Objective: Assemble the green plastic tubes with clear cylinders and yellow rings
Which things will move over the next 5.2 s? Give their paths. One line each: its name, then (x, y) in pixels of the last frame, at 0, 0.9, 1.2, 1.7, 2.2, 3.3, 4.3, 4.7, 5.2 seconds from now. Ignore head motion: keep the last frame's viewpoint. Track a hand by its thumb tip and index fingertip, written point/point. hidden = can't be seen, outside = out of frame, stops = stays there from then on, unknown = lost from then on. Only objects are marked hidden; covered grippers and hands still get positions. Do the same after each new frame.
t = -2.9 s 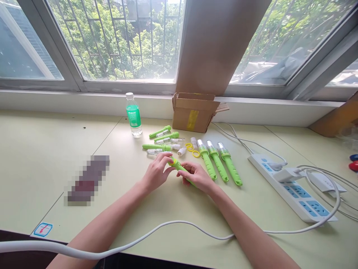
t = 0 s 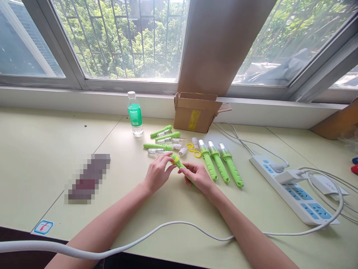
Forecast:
green plastic tube handle: (183, 168) (188, 174) (187, 173) stops
right hand: (181, 168)/(177, 167) (184, 168)/(180, 170) (180, 173)/(179, 168) (182, 170)/(180, 176) (181, 171)/(182, 171) (182, 169)/(180, 174) (181, 171)/(183, 169) (182, 168)/(179, 171) (181, 172)/(179, 170)

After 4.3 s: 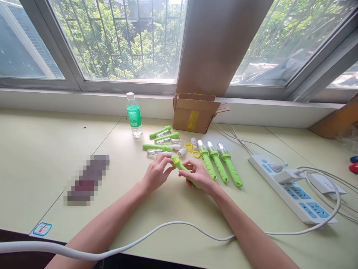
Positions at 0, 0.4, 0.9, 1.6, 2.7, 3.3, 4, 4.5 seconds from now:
right hand: (180, 172)/(182, 170) (181, 169)/(177, 172) (180, 172)/(178, 170) (178, 171)/(177, 170) (180, 169)/(179, 176) (182, 166)/(178, 174) stops

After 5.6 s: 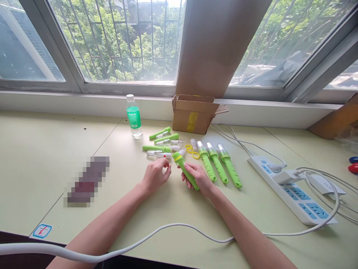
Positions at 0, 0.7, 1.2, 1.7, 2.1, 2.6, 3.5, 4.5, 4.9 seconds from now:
green plastic tube handle: (186, 171) (186, 171) (186, 171) (186, 171) (186, 171) (190, 163) stops
yellow ring: (178, 158) (179, 158) (179, 159) (178, 159) (178, 158) (186, 151) (184, 153) stops
small white and silver cylinder: (166, 155) (166, 155) (166, 155) (166, 155) (166, 155) (166, 155) hidden (172, 171) (174, 172)
left hand: (169, 167)/(168, 169) (171, 163)/(170, 164) (173, 166)/(172, 167) (173, 166)/(172, 168) (174, 167)/(171, 169) (174, 170)/(175, 166) (176, 173)/(178, 163) (174, 174)/(177, 168) (177, 176)/(176, 170)
right hand: (185, 164)/(180, 171) (185, 164)/(181, 171) (184, 165)/(180, 171) (184, 164)/(179, 170) (184, 165)/(181, 170) (187, 162)/(186, 164) stops

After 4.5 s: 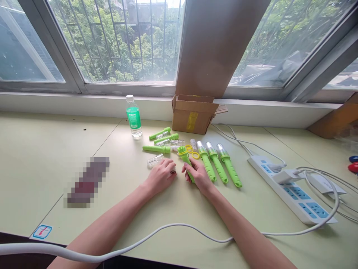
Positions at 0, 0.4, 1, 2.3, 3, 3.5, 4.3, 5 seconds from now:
green plastic tube handle: (187, 164) (187, 163) (187, 163) (181, 166) stops
yellow ring: (183, 153) (183, 153) (183, 154) (175, 161) stops
small white and silver cylinder: (172, 171) (173, 172) (175, 172) (161, 155) stops
left hand: (174, 174)/(177, 169) (177, 176)/(176, 170) (176, 173)/(179, 167) (166, 161)/(164, 155) (169, 162)/(167, 152) (166, 162)/(171, 156) (163, 156)/(161, 150) (164, 157)/(164, 149)
right hand: (185, 163)/(184, 167) (185, 164)/(184, 167) (185, 164)/(185, 167) (180, 172)/(175, 166) (180, 175)/(174, 169) (179, 175)/(173, 167) (179, 175)/(175, 167) (179, 174)/(179, 170)

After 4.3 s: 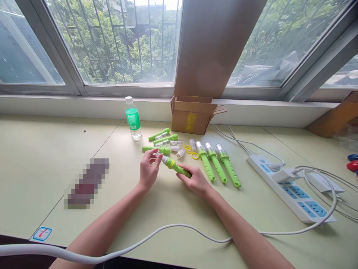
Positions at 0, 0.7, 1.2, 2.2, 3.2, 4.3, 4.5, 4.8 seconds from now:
yellow ring: (172, 164) (172, 163) (173, 162) (180, 162) (179, 162) (173, 172) stops
small white and silver cylinder: (163, 158) (163, 156) (163, 155) (170, 154) (170, 154) (165, 169) stops
clear plastic cylinder cover: hidden hidden hidden (158, 152) (154, 156) (160, 169) (160, 168) (158, 166)
left hand: (162, 156)/(160, 151) (164, 157)/(163, 150) (163, 157)/(162, 149) (161, 159)/(157, 149) (157, 157)/(153, 152) (165, 162)/(164, 165) (163, 161)/(163, 164) (164, 160)/(162, 159)
right hand: (178, 175)/(174, 167) (178, 175)/(179, 171) (178, 177)/(176, 170) (179, 172)/(187, 176) (181, 171)/(189, 175) (181, 177)/(183, 176) (179, 177)/(181, 176) (178, 177)/(176, 170)

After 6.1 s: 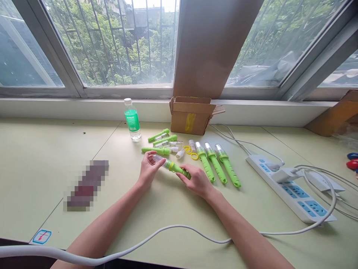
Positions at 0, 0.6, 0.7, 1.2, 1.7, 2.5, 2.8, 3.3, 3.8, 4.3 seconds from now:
left hand: (165, 160)/(157, 154) (166, 160)/(158, 154) (166, 161)/(159, 154) (162, 156)/(160, 157) (164, 158)/(159, 154) (162, 156)/(163, 160) stops
right hand: (179, 175)/(179, 169) (181, 171)/(179, 170) (182, 171)/(180, 171) (181, 171)/(180, 166) (181, 170)/(179, 173) (180, 171)/(180, 166) (179, 171)/(178, 171) (179, 170)/(178, 178) (180, 170)/(179, 164) (177, 173)/(177, 166)

